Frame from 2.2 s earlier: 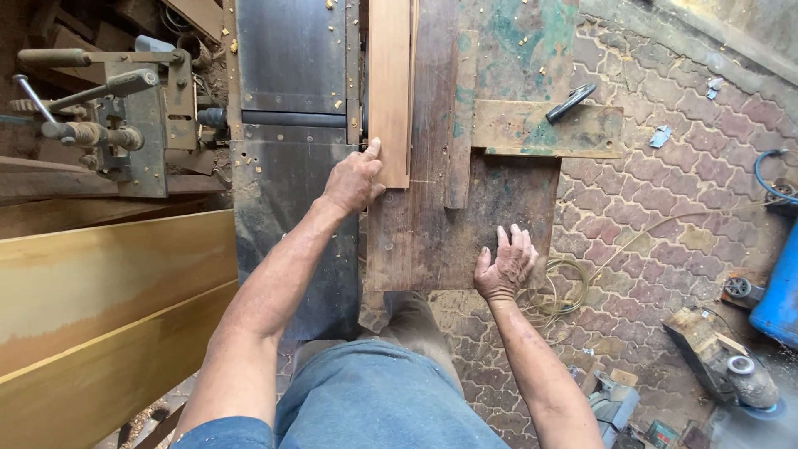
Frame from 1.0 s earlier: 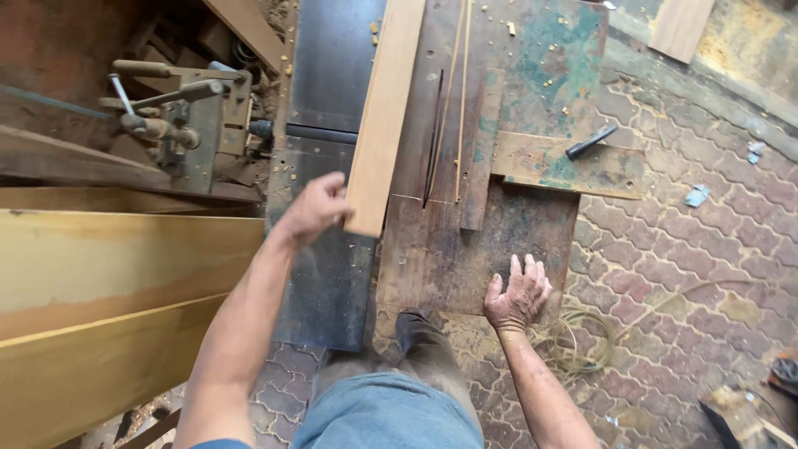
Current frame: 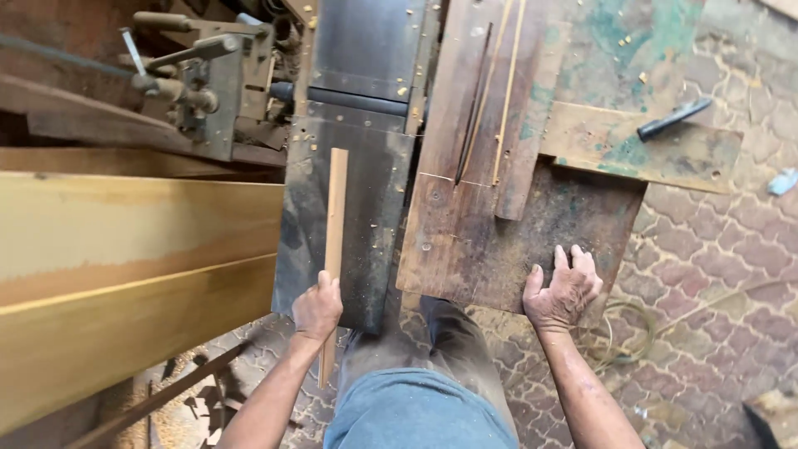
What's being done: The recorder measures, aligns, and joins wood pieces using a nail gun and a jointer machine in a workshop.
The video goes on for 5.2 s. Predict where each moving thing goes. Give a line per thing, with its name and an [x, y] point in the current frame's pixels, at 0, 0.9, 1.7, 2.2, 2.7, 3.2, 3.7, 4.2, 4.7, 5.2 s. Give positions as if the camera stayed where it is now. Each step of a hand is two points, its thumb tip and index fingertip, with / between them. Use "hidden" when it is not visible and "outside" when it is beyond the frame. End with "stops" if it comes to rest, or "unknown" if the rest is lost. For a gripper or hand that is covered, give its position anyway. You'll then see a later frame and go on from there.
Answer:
light brown wooden plank: [333, 256] hidden [340, 102] [347, 28] [357, 67] [346, 174] [365, 27] outside [341, 204] [395, 344]
right hand: [536, 269]/[561, 248] [534, 266]/[557, 249] [536, 266]/[560, 247] [533, 262]/[555, 247] [536, 264]/[559, 248] [539, 264]/[562, 246] [534, 262]/[556, 248] [537, 266]/[560, 250] [542, 269]/[567, 250] [425, 326]/[422, 320]

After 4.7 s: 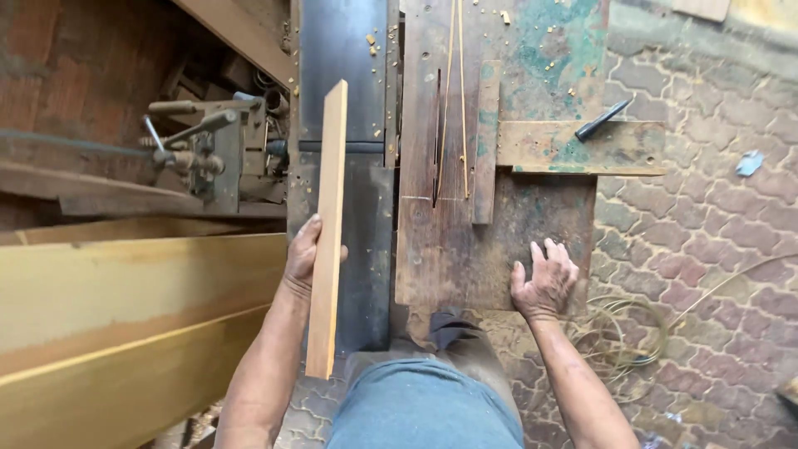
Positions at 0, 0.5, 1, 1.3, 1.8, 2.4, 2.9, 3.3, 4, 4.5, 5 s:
light brown wooden plank: [328, 231] [396, 355] [430, 322] [439, 312] [441, 303] [442, 292] [442, 270] [443, 248] [444, 224] [446, 199] [444, 196]
left hand: [317, 216]/[334, 218] [390, 359]/[394, 355] [410, 405]/[415, 402] [419, 398]/[422, 403] [425, 391]/[430, 392] [430, 381]/[436, 382] [430, 354]/[436, 358] [432, 340]/[438, 344] [436, 325]/[444, 340] [443, 297]/[446, 311] [425, 320]/[426, 326]
right hand: [517, 264]/[534, 243] [422, 334]/[418, 330] [439, 312]/[456, 310] [447, 294]/[463, 276] [450, 285]/[462, 268] [453, 277]/[464, 257] [453, 287]/[461, 252] [453, 267]/[462, 233] [453, 289]/[460, 257] [447, 322]/[448, 290] [446, 321]/[448, 286]

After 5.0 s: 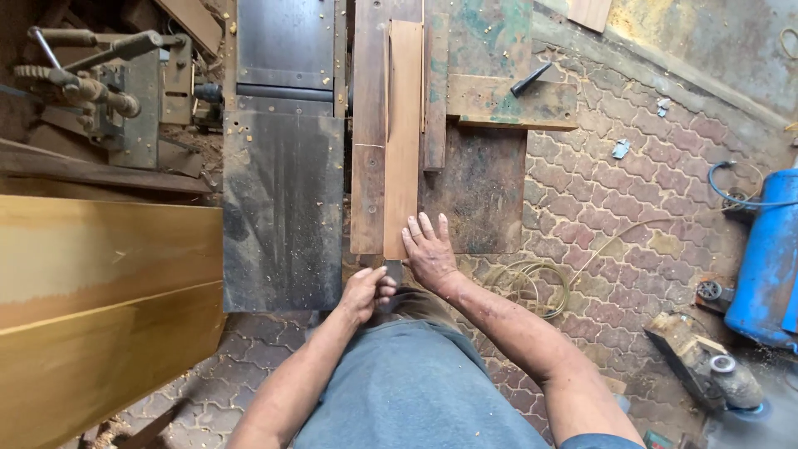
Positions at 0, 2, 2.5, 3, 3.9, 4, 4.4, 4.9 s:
light brown wooden plank: [403, 140] outside outside outside [263, 196] [269, 208] [270, 209] [281, 105]
left hand: [383, 268]/[384, 274] [299, 315]/[303, 323] unknown
right hand: [406, 263]/[407, 228] [416, 5]/outside outside [582, 38]/[566, 35] [399, 249]/[400, 236] [438, 221]/[445, 208] [474, 186]/[496, 167] [473, 186]/[494, 165]

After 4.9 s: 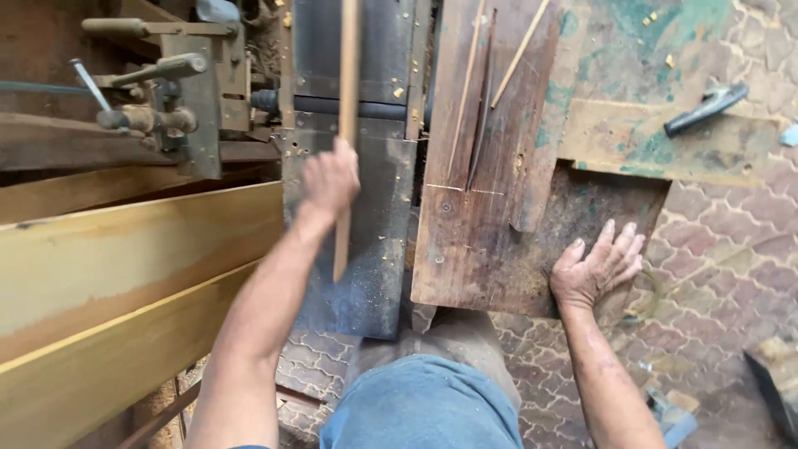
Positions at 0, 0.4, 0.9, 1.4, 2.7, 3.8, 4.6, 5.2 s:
light brown wooden plank: [347, 127] [371, 211] [365, 239] [371, 78] [347, 279] [362, 98] outside [348, 210]
left hand: [352, 158]/[344, 164] [375, 234]/[367, 239] [371, 254]/[363, 252] [376, 87]/[365, 87] [357, 299]/[348, 292] [359, 182]/[357, 178] [353, 61]/[353, 54] [357, 285]/[360, 278]
right hand: [577, 240]/[613, 219] [575, 238]/[611, 216] [576, 239]/[613, 219] [572, 240]/[608, 219] [329, 285]/[356, 239] [357, 61]/[371, 18] outside [336, 243]/[350, 211]

